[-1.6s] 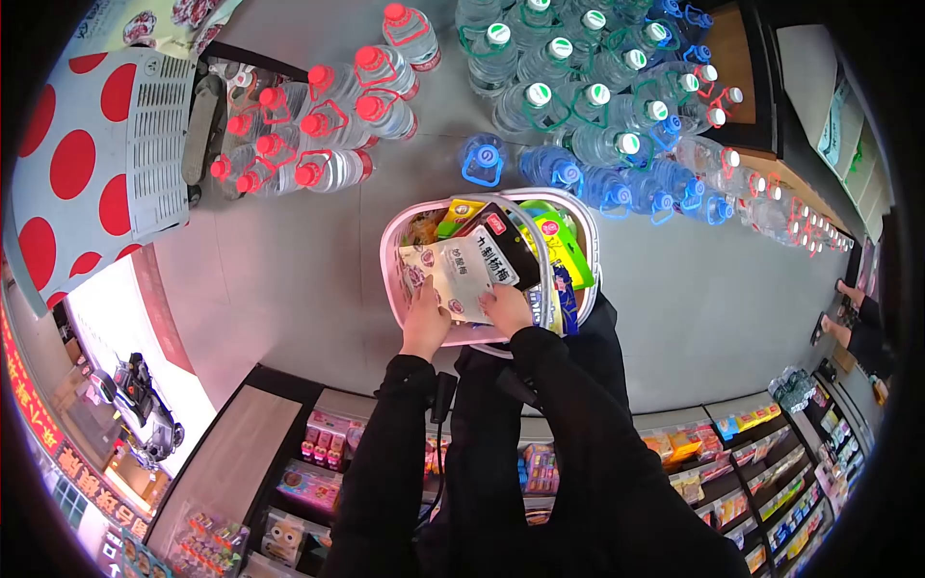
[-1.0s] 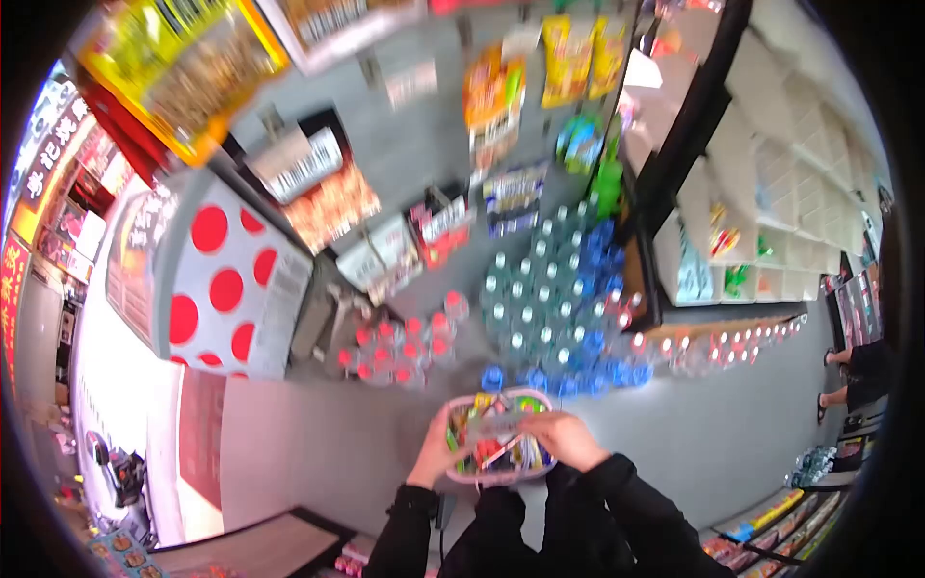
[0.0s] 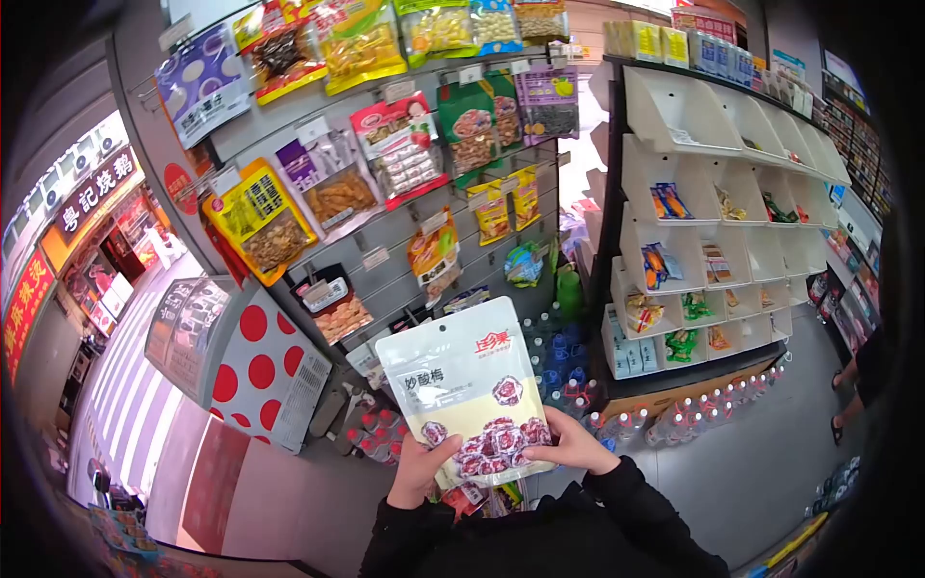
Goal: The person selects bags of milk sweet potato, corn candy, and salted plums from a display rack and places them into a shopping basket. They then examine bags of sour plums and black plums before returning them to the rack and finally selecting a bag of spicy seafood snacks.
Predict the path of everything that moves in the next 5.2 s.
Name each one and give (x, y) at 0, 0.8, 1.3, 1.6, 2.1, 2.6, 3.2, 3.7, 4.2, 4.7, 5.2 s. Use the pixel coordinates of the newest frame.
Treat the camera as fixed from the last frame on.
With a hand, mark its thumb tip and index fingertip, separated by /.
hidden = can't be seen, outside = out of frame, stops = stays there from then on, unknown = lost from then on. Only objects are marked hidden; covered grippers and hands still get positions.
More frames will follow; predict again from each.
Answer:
white and cream sour plum bag: (465, 393) (514, 420) (526, 414) (573, 353) (599, 314) (577, 320) (523, 328) (504, 311) (510, 339) (539, 340) (556, 341)
left hand: (460, 440)/(453, 412) (503, 454)/(501, 435) (519, 454)/(515, 435) (571, 389)/(562, 375) (606, 335)/(597, 330) (577, 343)/(569, 335) (523, 353)/(518, 345) (506, 334)/(491, 321) (509, 358)/(501, 352) (535, 356)/(529, 352) (552, 352)/(547, 347)
right hand: (526, 452)/(518, 415) (564, 472)/(559, 451) (575, 464)/(569, 446) (622, 395)/(612, 382) (638, 351)/(629, 339) (617, 353)/(601, 338) (569, 359)/(557, 345) (550, 341)/(535, 325) (551, 364)/(543, 352) (572, 367)/(564, 354) (586, 369)/(580, 358)

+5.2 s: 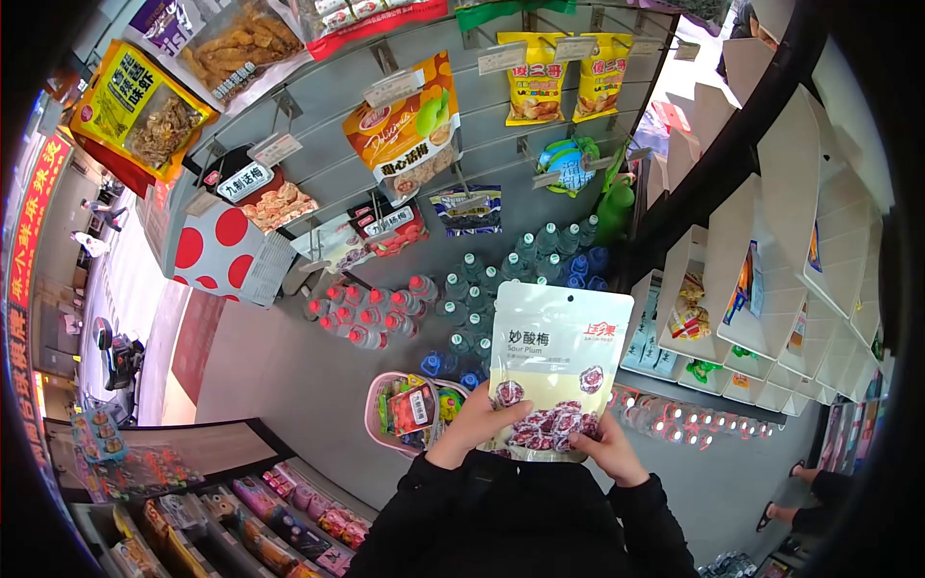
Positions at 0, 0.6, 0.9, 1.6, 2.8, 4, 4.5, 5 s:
white and cream sour plum bag: (554, 370) (492, 374) (431, 349) (392, 322) (537, 284) (610, 265) (610, 265) (594, 273)
left hand: (531, 405)/(532, 379) (470, 402)/(473, 383) (413, 385)/(414, 364) (379, 358)/(375, 337) unknown
right hand: (570, 437)/(575, 403) (522, 432)/(527, 399) (468, 408)/(475, 376) (438, 378)/(448, 348) (580, 343)/(581, 321) (640, 325)/(638, 308) (639, 324)/(640, 305) (625, 335)/(627, 315)

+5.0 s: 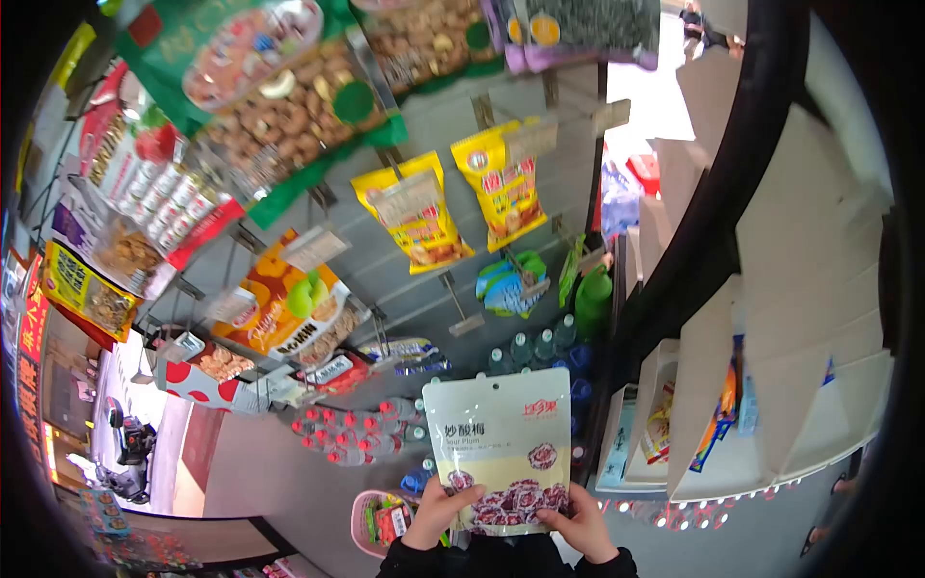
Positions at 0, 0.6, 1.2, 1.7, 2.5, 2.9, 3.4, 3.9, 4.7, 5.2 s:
white and cream sour plum bag: (502, 451) (463, 483) (395, 541) (327, 550) (305, 552) (350, 540) (455, 486) (478, 462) (481, 442) (493, 440)
left hand: (481, 489)/(480, 468) (427, 542)/(433, 520) outside/(367, 553) outside/(315, 558) outside/(297, 556) (342, 568)/(337, 544) (444, 514)/(434, 492) (469, 490)/(461, 471) (472, 469)/(465, 454) (478, 467)/(470, 451)
right hand: (539, 515)/(548, 487) (516, 574)/(532, 530) outside outside outside outside (489, 535)/(491, 522) (513, 510)/(516, 497) (517, 490)/(518, 478) (524, 489)/(527, 476)

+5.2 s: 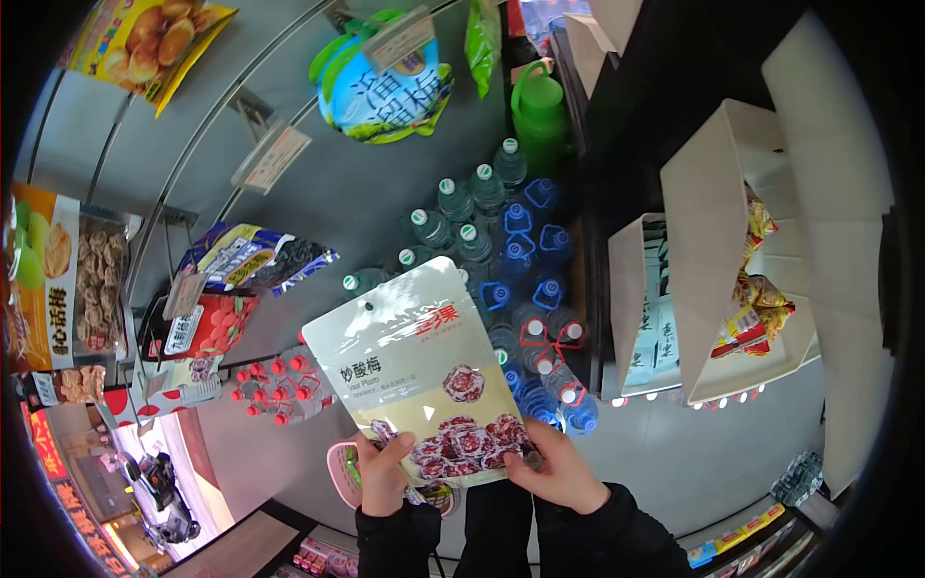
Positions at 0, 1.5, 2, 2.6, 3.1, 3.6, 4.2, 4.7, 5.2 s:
white and cream sour plum bag: (422, 376) (372, 457) (352, 471) (331, 489) (329, 495) (318, 493) (324, 476) (299, 480) (281, 484)
left hand: (409, 437)/(392, 404) (330, 513)/(323, 487) (315, 522)/(309, 497) (299, 536)/(294, 515) unknown
right hand: (507, 461)/(507, 432) (407, 529)/(404, 505) (378, 535)/(374, 513) (351, 545)/(344, 526) (341, 549)/(334, 533) (332, 540)/(329, 521) (339, 525)/(338, 507) (294, 530)/(298, 495) (230, 507)/(218, 463)

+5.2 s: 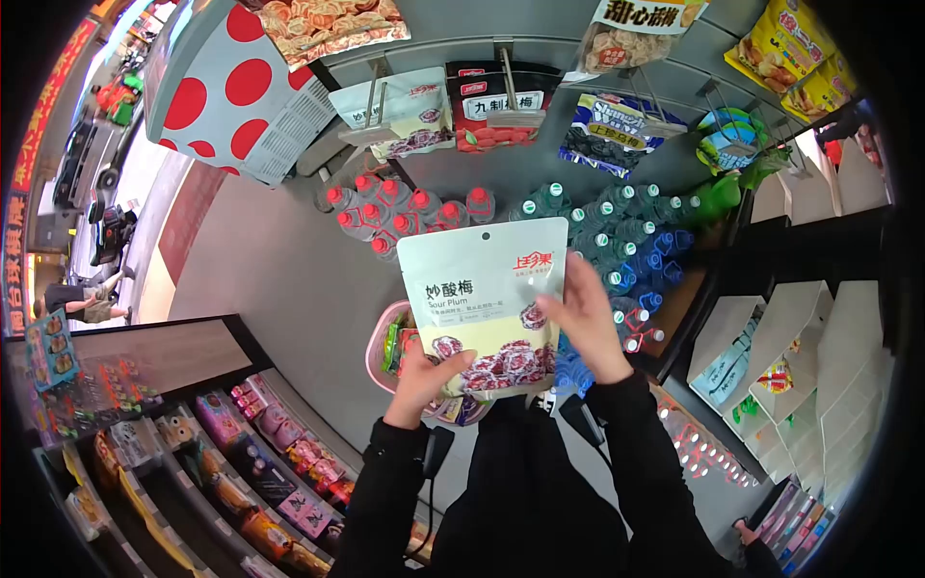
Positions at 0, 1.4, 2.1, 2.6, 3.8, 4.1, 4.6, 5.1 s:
white and cream sour plum bag: (486, 308) (398, 175) (377, 157) (374, 158) (398, 124) stops
red and black bayberry bag: (409, 342) (409, 342) (409, 342) (409, 342) (409, 342) (409, 342) (425, 355) (415, 361)
left hand: (470, 352)/(464, 321) (380, 171)/(382, 161) (357, 156)/(359, 148) (351, 151)/(353, 143) (396, 305)/(392, 298) (443, 407)/(444, 402) (431, 383)/(424, 381) (417, 379)/(422, 376)
right hand: (536, 298)/(558, 246) (407, 144)/(412, 141) (398, 133)/(388, 124) (395, 127)/(381, 117) (507, 326)/(501, 305) (507, 399)/(504, 396) (443, 368)/(455, 351) (429, 364)/(436, 364)

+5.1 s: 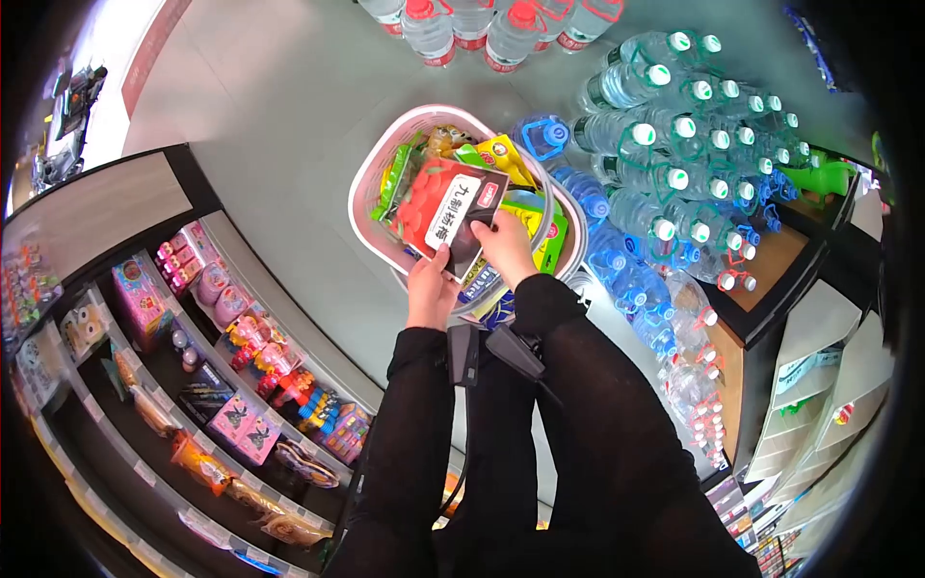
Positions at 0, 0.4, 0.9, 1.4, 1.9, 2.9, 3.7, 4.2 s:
red and black bayberry bag: (449, 214) (516, 436) hidden hidden hidden hidden hidden hidden
left hand: (441, 248)/(448, 243) (465, 446)/(494, 448) unknown
right hand: (473, 224)/(482, 227) (542, 489)/(579, 479) unknown

